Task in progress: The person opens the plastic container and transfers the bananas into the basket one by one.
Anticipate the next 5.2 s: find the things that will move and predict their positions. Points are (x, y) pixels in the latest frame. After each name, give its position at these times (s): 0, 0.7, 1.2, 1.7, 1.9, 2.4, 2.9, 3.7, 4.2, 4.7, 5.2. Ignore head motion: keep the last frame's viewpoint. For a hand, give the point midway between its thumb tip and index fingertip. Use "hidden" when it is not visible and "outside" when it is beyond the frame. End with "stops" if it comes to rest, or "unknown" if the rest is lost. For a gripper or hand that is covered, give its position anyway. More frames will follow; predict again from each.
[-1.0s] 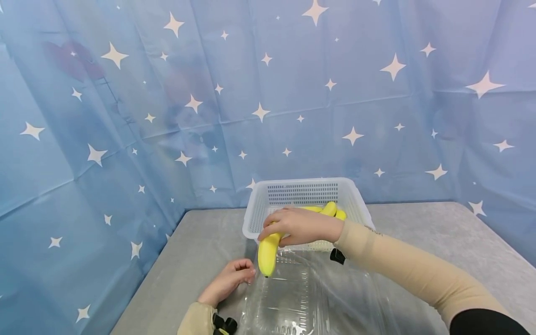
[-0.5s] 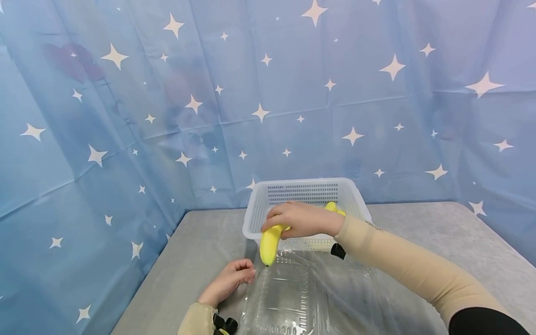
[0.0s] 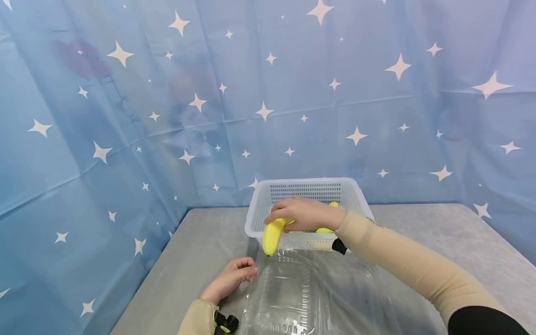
yellow banana: (273, 233) (273, 225) (273, 221) (275, 218) (274, 217) (277, 214) (277, 213) (278, 210) (276, 211) stops
right hand: (282, 229) (282, 223) (282, 220) (283, 215) (284, 215) stops

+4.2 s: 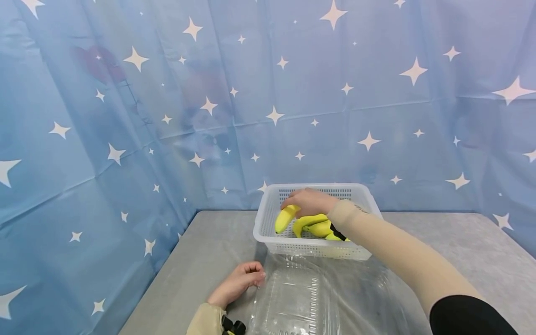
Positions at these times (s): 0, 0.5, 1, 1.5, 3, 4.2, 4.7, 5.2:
yellow banana: (286, 216) (284, 217) (286, 219) (285, 223) (285, 227) (289, 223) stops
right hand: (295, 215) (294, 216) (296, 218) (294, 222) (291, 226) (297, 218) (307, 210) (333, 210)

